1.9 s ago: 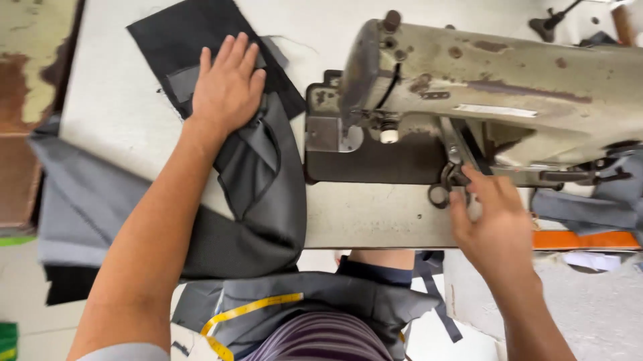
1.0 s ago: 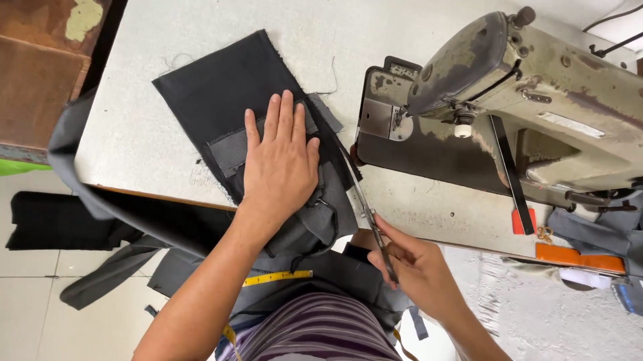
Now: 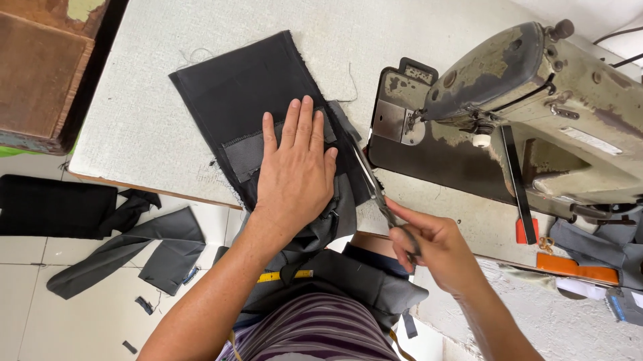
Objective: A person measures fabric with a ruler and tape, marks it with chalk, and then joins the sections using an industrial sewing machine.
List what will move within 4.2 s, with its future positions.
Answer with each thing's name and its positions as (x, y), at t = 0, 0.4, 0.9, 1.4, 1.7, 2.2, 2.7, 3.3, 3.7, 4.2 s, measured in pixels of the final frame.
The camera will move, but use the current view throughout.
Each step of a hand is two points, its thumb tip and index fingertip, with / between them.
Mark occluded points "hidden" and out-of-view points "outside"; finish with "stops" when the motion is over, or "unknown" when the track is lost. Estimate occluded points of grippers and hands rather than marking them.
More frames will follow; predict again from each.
metal tailor's scissors: (380, 199) (368, 181) (366, 178) (387, 170) (365, 276) (401, 282) (400, 219) (378, 228) (417, 234) (439, 255)
gray trouser panel with black pocket: (276, 160) (279, 164) (282, 167) (281, 173) (195, 109) outside (253, 120) (240, 132) (228, 148) (220, 149)
left hand: (334, 150)/(318, 114) (339, 163)/(321, 125) (340, 165)/(323, 127) (336, 166)/(314, 125) (236, 78)/(244, 48) outside (341, 167)/(335, 109) (328, 178)/(328, 117) (337, 202)/(314, 129) (329, 206)/(309, 132)
right hand: (392, 232)/(385, 201) (379, 219)/(376, 186) (372, 215)/(370, 181) (393, 206)/(390, 170) (399, 302)/(368, 271) (424, 335)/(401, 292) (415, 253)/(407, 221) (393, 264)/(385, 228) (427, 270)/(421, 238) (454, 295)/(436, 267)

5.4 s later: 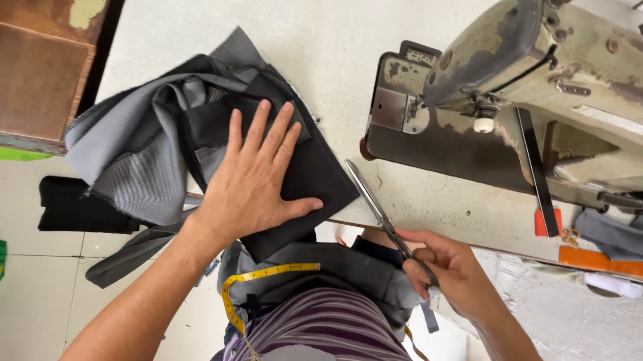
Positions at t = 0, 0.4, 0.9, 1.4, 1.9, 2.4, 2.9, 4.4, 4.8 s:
metal tailor's scissors: (386, 224) (346, 176) (336, 160) (326, 142) (370, 154) (416, 287) (530, 178) stops
gray trouser panel with black pocket: (206, 145) (201, 155) (199, 160) (201, 157) (197, 163) (179, 202) (319, 159) (281, 153) (277, 172)
left hand: (323, 204)/(297, 124) (318, 197)/(288, 126) (299, 157)/(277, 104) (300, 157)/(277, 102) (282, 167)/(270, 157) (172, 254)/(220, 205) (301, 17)/(287, 32) (318, 160)/(322, 159) (307, 181)/(303, 175)
right hand: (409, 261)/(393, 229) (349, 206)/(345, 178) (344, 203)/(344, 169) (330, 185)/(333, 152) (373, 185)/(373, 152) (471, 317)/(426, 297) (514, 221)/(521, 189) (292, 198)/(288, 196) (333, 98)/(320, 104)

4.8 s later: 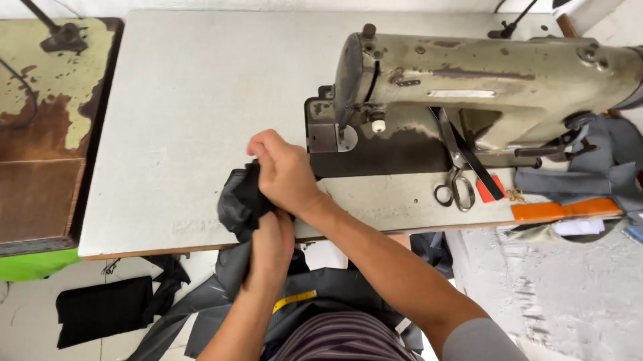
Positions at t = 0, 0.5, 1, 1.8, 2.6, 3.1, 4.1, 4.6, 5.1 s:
gray trouser panel with black pocket: (244, 211) (317, 208) (303, 192) (285, 173) (279, 190) (272, 172) (284, 193) (262, 221) (277, 214)
long black ruler: (469, 155) (469, 155) (469, 155) (513, 179) (351, 219) (324, 229) hidden hidden hidden
left hand: (281, 216)/(276, 211) (287, 171)/(291, 172) unknown
right hand: (258, 138)/(250, 145) (386, 188)/(385, 186) (488, 168)/(482, 156) (526, 213)/(524, 215) (398, 267)/(390, 269) (338, 249)/(323, 248) (340, 263)/(337, 277) (358, 267)/(355, 291) (342, 265)/(346, 290)

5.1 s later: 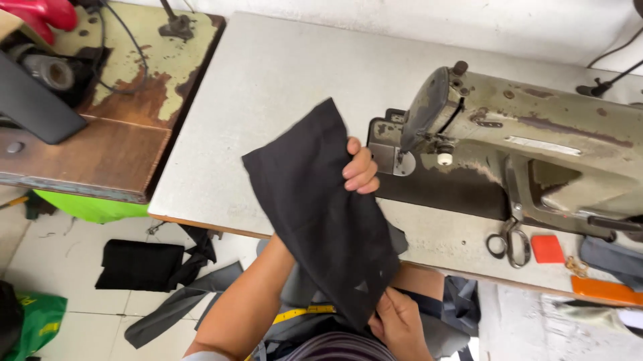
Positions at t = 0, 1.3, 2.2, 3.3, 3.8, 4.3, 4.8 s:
gray trouser panel with black pocket: (327, 226) (359, 210) (325, 178) (287, 240) (329, 109) (318, 141) (318, 138)
long black ruler: hidden hidden (546, 267) (535, 214) stops
left hand: (314, 150)/(352, 151) (311, 149)/(328, 151) (355, 109)/(345, 83) (102, 288)/(109, 284) (344, 132)/(340, 106) (322, 173)/(314, 146) (365, 170)/(347, 175)
right hand: (373, 291)/(372, 318) (353, 283)/(353, 309) (554, 293)/(559, 278) (367, 175)/(347, 168) (397, 238)/(397, 221) (361, 199)/(383, 178) (329, 227)/(326, 216)

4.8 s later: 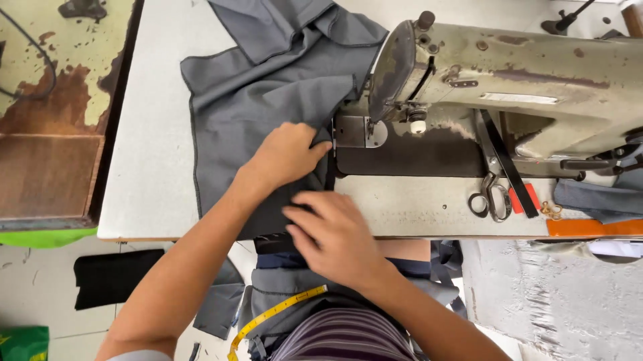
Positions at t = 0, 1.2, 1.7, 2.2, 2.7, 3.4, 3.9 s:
gray trouser panel with black pocket: (271, 120) (290, 122) (295, 119) (289, 122) (290, 122) (290, 124) (291, 131)
left hand: (331, 146)/(312, 154) (357, 151)/(363, 135) (363, 157)/(360, 152) (360, 160)/(355, 160) (360, 164)/(355, 164) (361, 147)/(358, 151) (339, 162)/(338, 132)
right hand: (299, 219)/(293, 208) (372, 165)/(376, 161) (364, 171)/(363, 171) (362, 173)/(360, 182) (361, 172)/(360, 178) (369, 174)/(362, 179) (358, 190)/(361, 181)

